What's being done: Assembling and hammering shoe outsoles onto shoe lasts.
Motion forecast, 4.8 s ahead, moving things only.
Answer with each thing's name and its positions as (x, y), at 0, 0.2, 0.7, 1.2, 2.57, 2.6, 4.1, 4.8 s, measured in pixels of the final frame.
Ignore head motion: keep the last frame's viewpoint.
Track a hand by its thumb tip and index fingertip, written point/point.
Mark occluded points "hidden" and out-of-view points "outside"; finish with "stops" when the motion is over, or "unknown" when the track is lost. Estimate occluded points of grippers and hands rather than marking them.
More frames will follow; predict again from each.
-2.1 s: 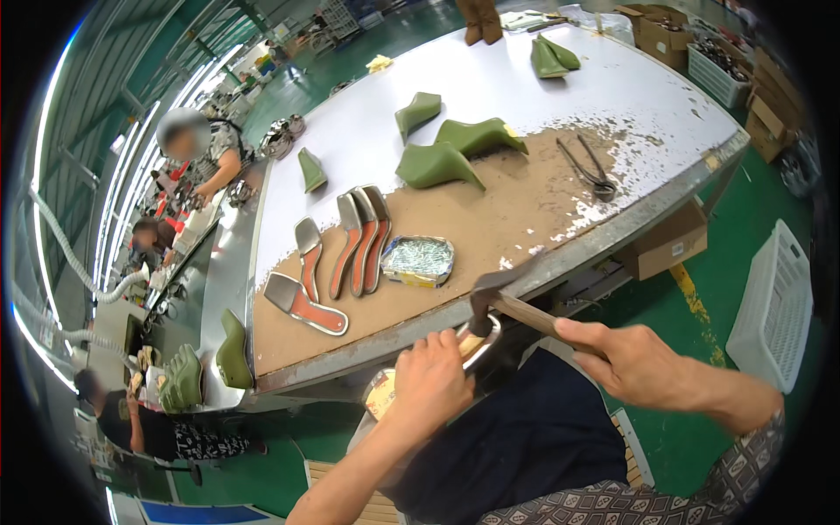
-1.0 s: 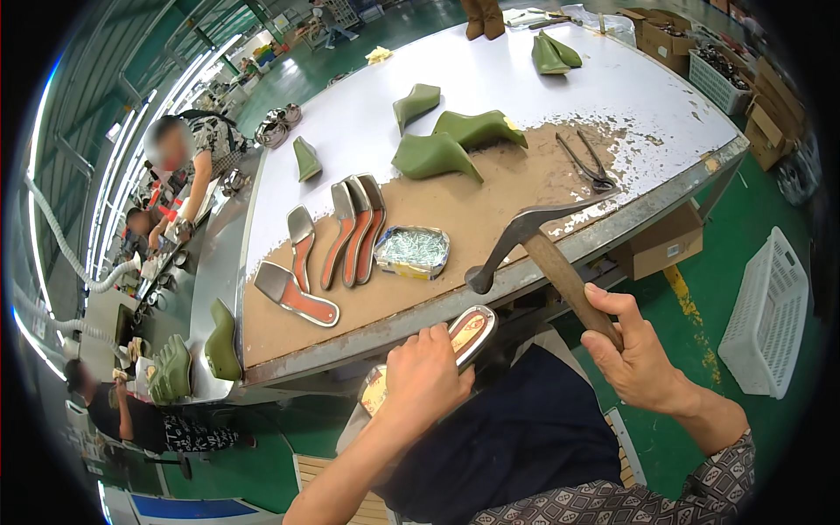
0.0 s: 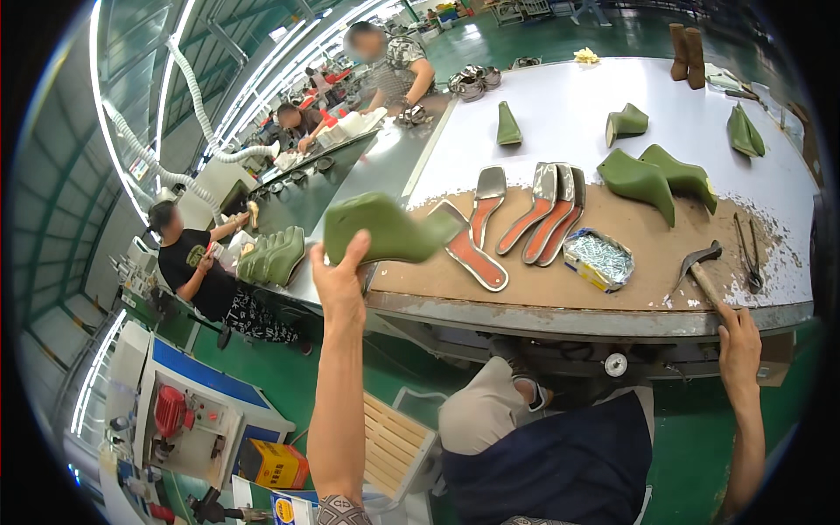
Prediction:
wooden-handled cobbler's hammer: (705, 281) (697, 274) (699, 270) (696, 265) hidden hidden (696, 272) (696, 272)
green shoe last with sole attached: (381, 230) (371, 269) (350, 253) (330, 254) stops
green shoe last with sole attached: (336, 256) (336, 256) (329, 251) (314, 251) stops
green shoe last: (638, 181) (638, 181) (638, 181) (638, 181) (678, 290) (664, 295) (563, 361) (579, 356)
orange and silver sole: (469, 249) (469, 249) (469, 249) (469, 249) (607, 282) (599, 285) (565, 339) (581, 346)
left hand: (367, 233)/(345, 230) (374, 292)/(354, 296) (346, 265)/(327, 277) (444, 264)/(415, 251) (618, 273)/(607, 248) (634, 285)/(625, 253) (588, 258)/(581, 255) (615, 310)/(621, 288)
right hand: (726, 333)/(725, 305) (723, 322)/(720, 295) (728, 323)/(723, 295) (724, 315)/(720, 290) (702, 182)/(698, 180) (672, 193)/(673, 189) (599, 380)/(603, 341) (598, 380)/(601, 341)

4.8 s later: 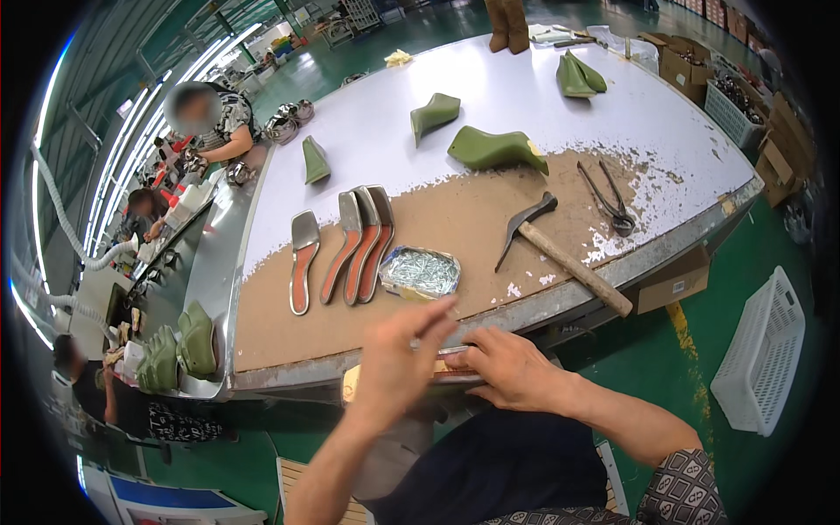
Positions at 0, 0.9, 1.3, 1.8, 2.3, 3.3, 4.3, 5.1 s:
wooden-handled cobbler's hammer: (549, 248) (552, 286) (561, 309) (549, 322) (556, 321) (528, 291) (522, 332) (522, 294)
green shoe last: (440, 377) (429, 373) (428, 371) (428, 371) (430, 376) (431, 372) (429, 379) (417, 382)
orange and silver sole: (440, 365) (425, 365) (426, 363) (425, 362) (428, 363) (431, 359) (430, 363) (421, 367)
left hand: (449, 327)/(450, 302) (466, 361)/(466, 356) (469, 365)/(468, 359) (473, 362)/(472, 356) (471, 374)/(456, 355) (465, 381)/(443, 345) (465, 381)/(440, 349) (463, 391)/(441, 339)
right hand: (473, 391)/(454, 358) (603, 348)/(595, 308) (612, 391)/(609, 341) (605, 388)/(599, 344) (607, 394)/(599, 350) (597, 370)/(583, 315) (572, 392)/(564, 343) (575, 331)/(557, 305)

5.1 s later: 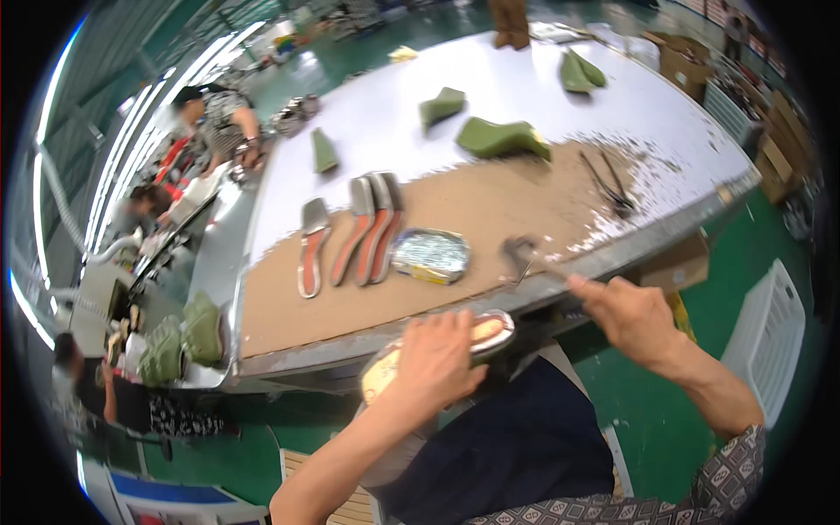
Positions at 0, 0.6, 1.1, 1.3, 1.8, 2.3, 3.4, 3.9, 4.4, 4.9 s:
wooden-handled cobbler's hammer: (545, 268) (586, 203) (603, 216) stops
green shoe last: (440, 354) (239, 309) (246, 304) stops
green shoe last: (501, 138) (501, 138) (519, 142) (522, 154) (498, 323) (448, 301) (466, 360) (459, 362) (444, 366) (442, 365)
orange and silver sole: (356, 230) (356, 230) (356, 230) (363, 218) (453, 303) (355, 216) (452, 344) (446, 348) (432, 354) (436, 355)
left hand: (482, 367)/(463, 315) (245, 328)/(224, 333) (362, 256)/(355, 245) (365, 245)/(351, 236) (473, 308)/(500, 279) (414, 283)/(457, 279) (464, 239)/(462, 237) (449, 227)/(448, 220) (435, 242)/(431, 238) (436, 241)/(436, 239)
right hand: (591, 309)/(575, 282) (613, 240)/(609, 208) (559, 148)/(567, 137) (578, 148)/(575, 155) (472, 234)/(483, 212) (504, 396)/(504, 309) (514, 358)/(505, 336) (514, 360)/(503, 338) (505, 364)/(488, 343) (504, 362)/(486, 342)

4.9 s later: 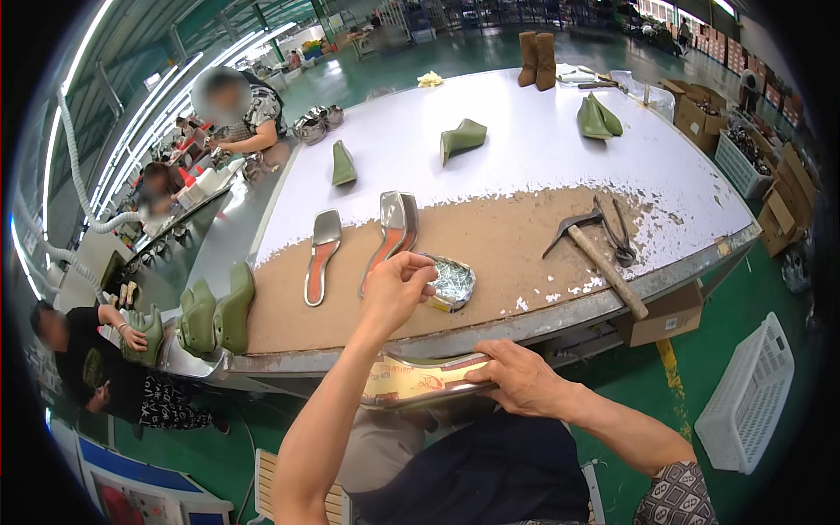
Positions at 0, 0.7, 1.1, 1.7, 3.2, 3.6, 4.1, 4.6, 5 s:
wooden-handled cobbler's hammer: (596, 260) (596, 260) (596, 260) (596, 260) (533, 356) (583, 323) (574, 351) (597, 295) (603, 317)
green shoe last: (427, 388) (421, 389) (420, 388) (446, 379) (435, 379) (439, 378) (438, 381) (431, 382) (429, 382)
orange and silver sole: (423, 378) (422, 377) (424, 377) (453, 371) (435, 373) (445, 370) (445, 373) (434, 375) (431, 374)
left hand: (431, 269)/(431, 267) (443, 283)/(431, 274) (431, 278)/(429, 271) (446, 339)/(442, 337) (479, 369)/(476, 361) (460, 398)/(452, 358) (462, 397)/(457, 359) (460, 399)/(451, 363) (463, 395)/(452, 364)
right hand: (487, 390)/(471, 370) (480, 389)/(465, 373) (475, 391)/(462, 373) (484, 386)/(473, 367) (603, 401)/(591, 365) (607, 401)/(614, 354) (606, 411)/(611, 369) (628, 388)/(635, 350) (613, 395)/(615, 369)

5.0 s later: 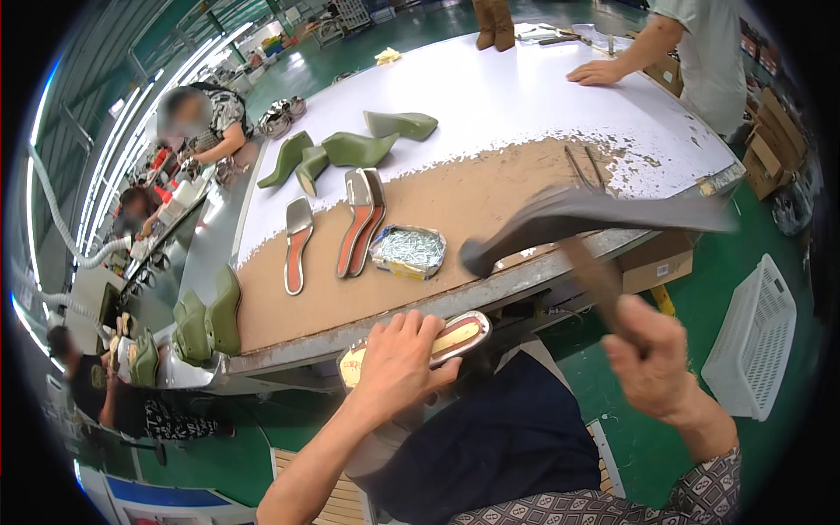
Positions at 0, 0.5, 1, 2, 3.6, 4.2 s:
wooden-handled cobbler's hammer: (585, 265) (528, 322) (515, 333) (521, 238) stops
green shoe last: (223, 312) (223, 312) (223, 312) (223, 312) (223, 312) (205, 303)
green shoe last: (417, 352) (422, 351) (423, 349) (427, 348) (226, 314) (227, 299)
left hand: (454, 362)/(439, 332) (457, 361)/(440, 326) (458, 360)/(424, 293) (456, 369)/(441, 323) (220, 331)/(212, 343) (235, 319)/(219, 332)
right hand: (607, 349)/(605, 320) (568, 376)/(570, 338) (558, 374)/(547, 341) (647, 235)/(638, 238) (659, 214)/(661, 211) (692, 254)/(704, 261)

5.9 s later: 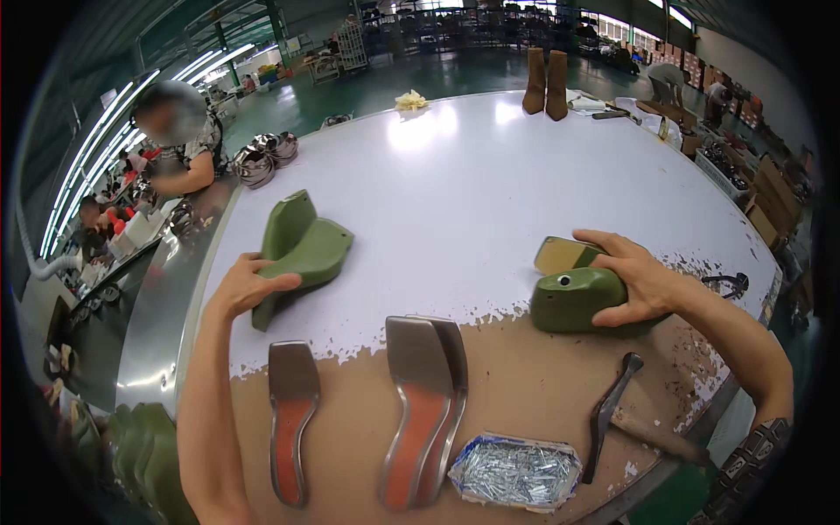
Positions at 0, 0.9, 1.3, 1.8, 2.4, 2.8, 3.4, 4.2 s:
green shoe last: (310, 262) (435, 343) (630, 308) outside outside outside outside outside
green shoe last: (571, 256) (676, 277) stops
green shoe last: (285, 226) (433, 275) stops
green shoe last: (584, 301) (691, 322) stops
orange and silver sole: (291, 417) (353, 439) (308, 496) outside outside outside outside outside
left hand: (300, 286)/(282, 271) (341, 476)/(316, 446) (326, 523)/(288, 486) outside/(527, 515) outside (469, 479)/(459, 452) (463, 421)/(461, 409) outside
right hand: (599, 323)/(593, 280) (524, 344)/(474, 297) (656, 294)/(616, 296) outside/(553, 507) outside outside outside (655, 450)/(665, 420)

